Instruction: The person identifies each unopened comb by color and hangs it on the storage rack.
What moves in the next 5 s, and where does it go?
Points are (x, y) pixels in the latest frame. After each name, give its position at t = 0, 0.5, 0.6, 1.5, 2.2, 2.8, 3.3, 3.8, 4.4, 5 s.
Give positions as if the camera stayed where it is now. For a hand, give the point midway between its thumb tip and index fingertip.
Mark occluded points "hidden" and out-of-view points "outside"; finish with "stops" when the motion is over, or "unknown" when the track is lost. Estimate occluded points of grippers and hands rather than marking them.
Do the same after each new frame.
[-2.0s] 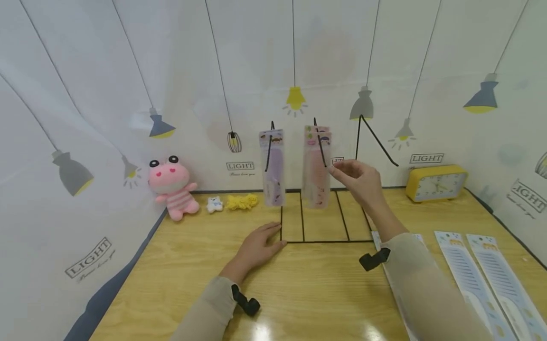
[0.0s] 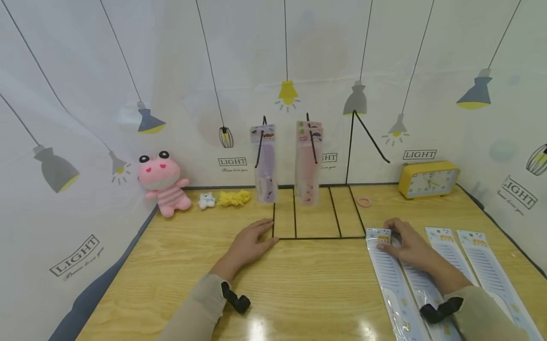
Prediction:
packaged blue comb: (394, 283) (392, 282) (392, 281) (394, 276) (397, 274) (395, 258) (383, 217) (382, 213) (378, 207) (372, 194)
right hand: (375, 233) (376, 228) (377, 227) (386, 221) (388, 219) (392, 200) (394, 178) (393, 170) (387, 166) (379, 155)

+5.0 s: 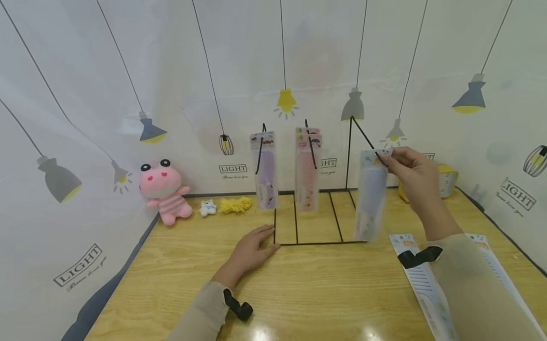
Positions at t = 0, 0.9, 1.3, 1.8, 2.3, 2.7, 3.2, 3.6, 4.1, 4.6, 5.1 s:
packaged blue comb: (371, 197) (356, 167) stops
right hand: (377, 159) (361, 134) (362, 134) (365, 136) (374, 145) (387, 171) (392, 211) (393, 232) (399, 231) stops

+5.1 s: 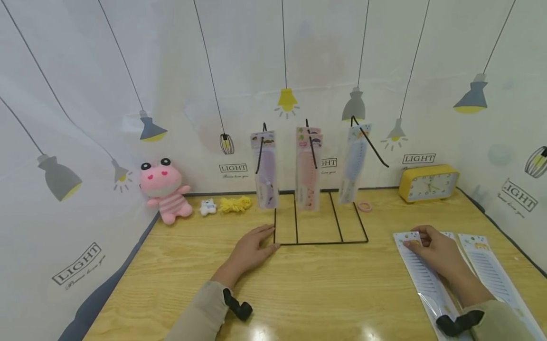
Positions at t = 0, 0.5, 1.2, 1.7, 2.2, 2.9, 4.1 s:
packaged blue comb: (428, 285) (428, 284) (428, 281) (429, 280) (430, 270) (403, 221) (377, 210)
right hand: (403, 233) (403, 231) (405, 227) (407, 225) (411, 212) (414, 183) (387, 168)

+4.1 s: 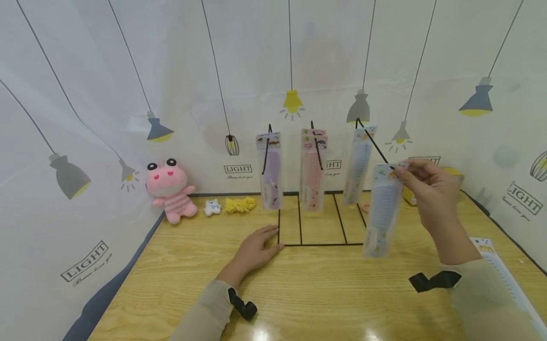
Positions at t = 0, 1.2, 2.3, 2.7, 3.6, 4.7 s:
packaged blue comb: (383, 210) (368, 183) (360, 169) stops
right hand: (392, 169) (374, 146) (368, 136) (369, 137) (385, 143) (413, 162)

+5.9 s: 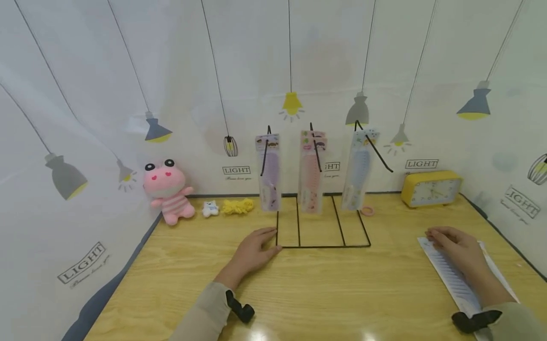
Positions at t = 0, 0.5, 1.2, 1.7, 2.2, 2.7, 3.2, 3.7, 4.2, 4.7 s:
packaged blue comb: (456, 285) (451, 285) (451, 285) (450, 284) (450, 285) (450, 283) (444, 259) (397, 217) (384, 212) (374, 205)
right hand: (423, 227) (417, 232) (418, 234) (415, 237) (416, 237) (417, 230) (425, 201) (402, 176) (391, 175) (384, 168)

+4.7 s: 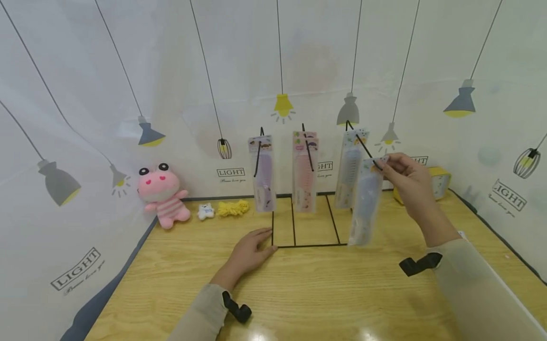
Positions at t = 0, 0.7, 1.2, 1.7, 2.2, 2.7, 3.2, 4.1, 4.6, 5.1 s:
packaged blue comb: (366, 203) (353, 178) stops
right hand: (374, 166) (361, 146) (361, 144) (370, 146) (386, 162) (419, 197) (456, 222) (458, 240) (453, 241) (454, 244)

